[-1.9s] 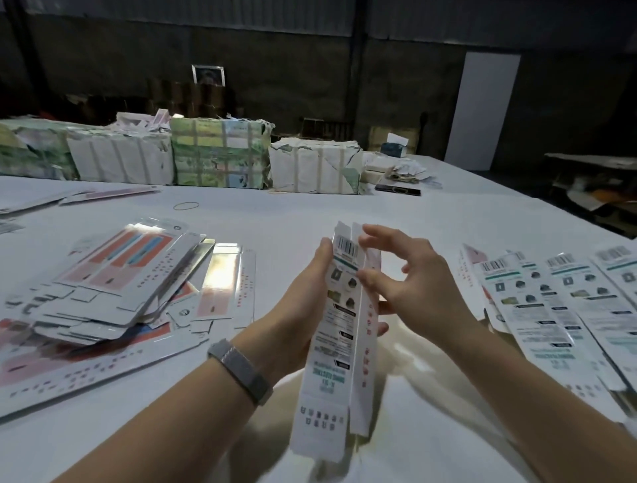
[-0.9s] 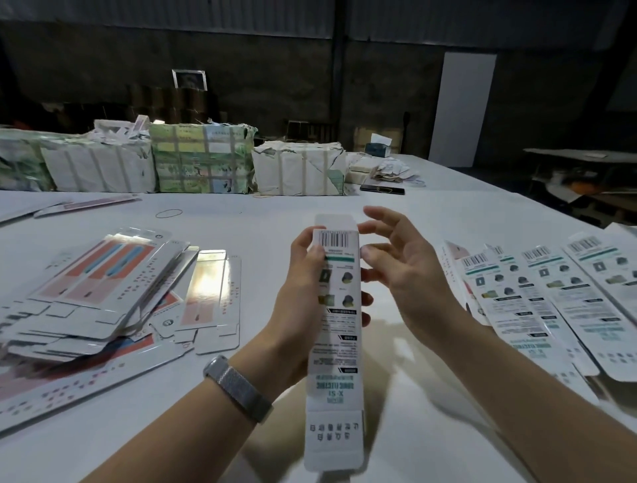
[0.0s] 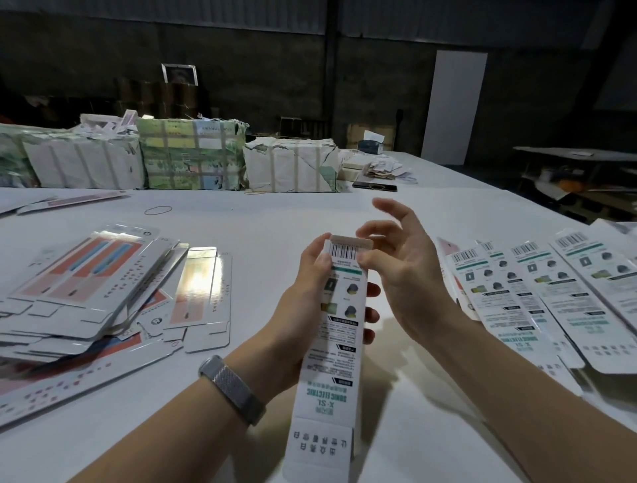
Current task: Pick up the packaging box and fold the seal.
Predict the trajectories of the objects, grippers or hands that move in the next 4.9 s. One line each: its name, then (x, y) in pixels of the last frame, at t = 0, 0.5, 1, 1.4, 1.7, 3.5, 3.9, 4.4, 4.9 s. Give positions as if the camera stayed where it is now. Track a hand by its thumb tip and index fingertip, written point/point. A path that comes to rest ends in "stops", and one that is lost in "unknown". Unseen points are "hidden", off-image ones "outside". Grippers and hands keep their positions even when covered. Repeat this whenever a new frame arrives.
white printed toothbrush packaging box: (333, 354) (337, 358) (337, 358) (343, 356) (346, 355) outside outside hidden hidden
white printed toothbrush packaging box: (200, 295) (200, 295) (200, 295) (200, 295) (200, 295) (200, 295) (200, 295) (199, 286) (278, 258)
left hand: (330, 251)/(346, 236) (336, 254)/(356, 251) (335, 251)/(348, 236) (335, 250)/(341, 220) (348, 252)/(351, 220) (287, 292)/(285, 275) (267, 280)/(259, 272) (250, 290)/(244, 267) (277, 261)/(279, 204)
right hand: (360, 257)/(369, 205) (344, 245)/(339, 249) (354, 231)/(342, 254) (356, 241)/(344, 245) (360, 232)/(352, 247) outside (477, 170)/(459, 172) (291, 277)/(278, 280) (326, 239)/(330, 219)

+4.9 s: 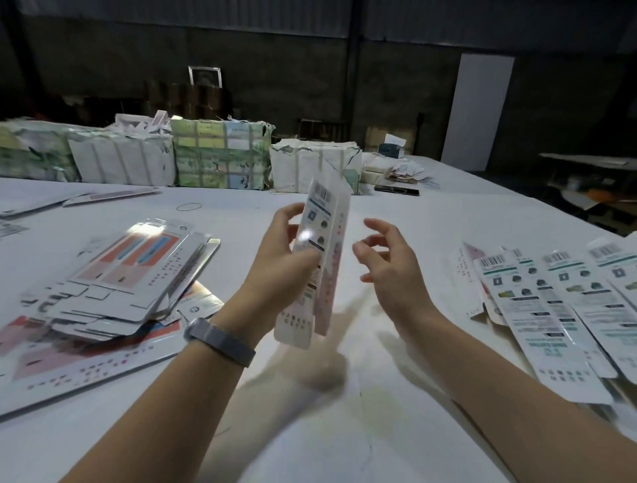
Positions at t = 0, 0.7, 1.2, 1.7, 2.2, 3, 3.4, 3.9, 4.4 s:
white printed toothbrush packaging box: (317, 254) (339, 298) (351, 312) (364, 317) (371, 325) (372, 315) (369, 322) (355, 323) (357, 329)
left hand: (310, 258)/(314, 204) (322, 231)/(364, 245) (344, 233)/(391, 264) (365, 243)/(397, 284) (370, 245)/(383, 252) (358, 254)/(350, 208) (355, 255)/(347, 219) (349, 254)/(344, 220) (346, 234)/(352, 228)
right hand: (358, 239)/(362, 220) (344, 263)/(371, 198) (357, 242)/(371, 203) (385, 237)/(411, 224) (385, 234)/(413, 217) (374, 234)/(376, 213) (373, 239)/(368, 213) (366, 240)/(362, 229) (373, 248)/(369, 234)

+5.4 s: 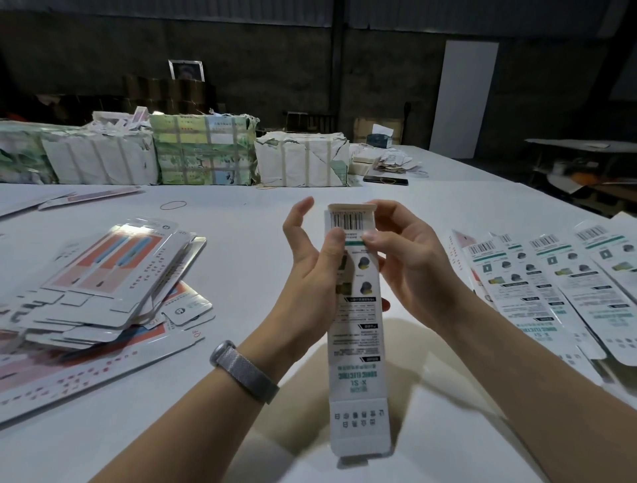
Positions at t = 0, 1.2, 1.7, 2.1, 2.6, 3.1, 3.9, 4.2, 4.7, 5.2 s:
white printed toothbrush packaging box: (356, 329) (362, 341) (364, 339) (361, 343) (375, 352) (366, 358) (356, 336) (356, 331) outside outside
left hand: (342, 231)/(329, 200) (355, 239)/(354, 214) (353, 240)/(353, 206) (361, 246)/(358, 202) (374, 257)/(360, 203) (369, 257)/(371, 229) (337, 226)/(339, 219) (314, 206)/(341, 193) (325, 226)/(363, 211) (364, 275)/(367, 282)
right hand: (363, 236)/(355, 218) (370, 226)/(375, 228) (372, 217)/(376, 228) (377, 221)/(382, 228) (375, 227)/(403, 236) (372, 238)/(381, 245) (406, 193)/(347, 207) (327, 248)/(339, 196) (487, 214)/(508, 168) outside

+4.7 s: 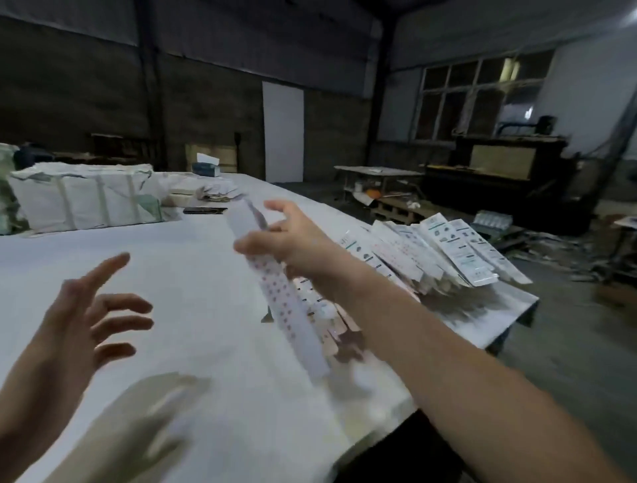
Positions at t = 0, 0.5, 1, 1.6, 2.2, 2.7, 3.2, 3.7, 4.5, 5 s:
white printed toothbrush packaging box: (280, 291) (438, 254) (400, 249) hidden hidden hidden hidden hidden hidden hidden
left hand: (80, 282)/(128, 257) (138, 324)/(156, 327) (100, 301)/(126, 313) outside outside (55, 284)/(99, 273) (67, 289)/(135, 294) (102, 286)/(151, 290) (83, 289)/(91, 275) (84, 289)/(96, 272)
right hand: (235, 245)/(259, 204) (390, 223)/(401, 211) (110, 274)/(107, 292) (74, 332)/(52, 341) (106, 299)/(94, 292) (79, 319)/(72, 276) (97, 305)/(98, 251) (110, 282)/(121, 296) (120, 277)/(107, 263) (121, 279)/(98, 274)

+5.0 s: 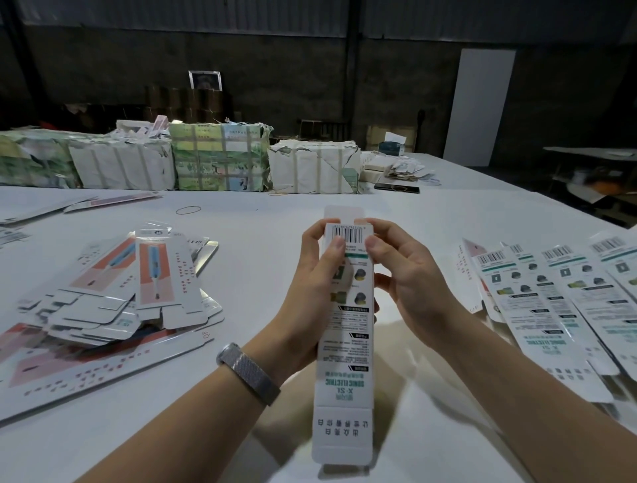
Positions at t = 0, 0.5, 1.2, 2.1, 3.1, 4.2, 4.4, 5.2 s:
white printed toothbrush packaging box: (345, 341) (344, 340) (343, 337) (349, 341) (355, 349) (362, 352) (361, 350) (344, 348)
left hand: (343, 239)/(350, 227) (335, 235)/(356, 227) (336, 233)/(353, 224) (341, 237)/(339, 210) (362, 243)/(371, 229) (368, 249)/(371, 211) (366, 246)/(372, 213) (351, 238)/(361, 220)
right hand: (368, 237)/(348, 229) (372, 236)/(353, 240) (371, 237)/(372, 231) (372, 239)/(361, 233) (374, 232)/(373, 238) (387, 221)/(394, 243) (385, 223)/(379, 234) (387, 223)/(367, 224)

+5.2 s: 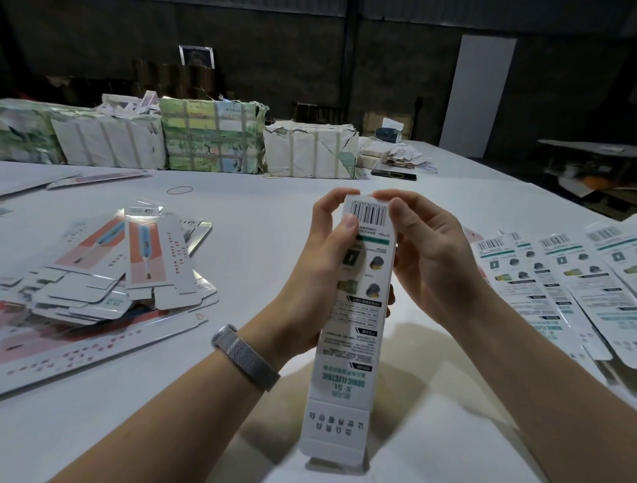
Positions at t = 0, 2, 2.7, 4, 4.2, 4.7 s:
white printed toothbrush packaging box: (352, 327) outside (636, 260) stops
white printed toothbrush packaging box: (153, 257) (153, 257) (153, 257) (343, 295) (336, 317) (342, 327)
left hand: (354, 218)/(364, 200) (332, 223)/(349, 217) (299, 239)/(313, 230) (333, 258)/(349, 202) (323, 213)/(371, 240) (345, 216)/(389, 252)
right hand: (392, 204)/(371, 204) outside (342, 244)/(330, 249) (352, 231)/(364, 185) (341, 241)/(350, 196) (349, 228)/(364, 231)

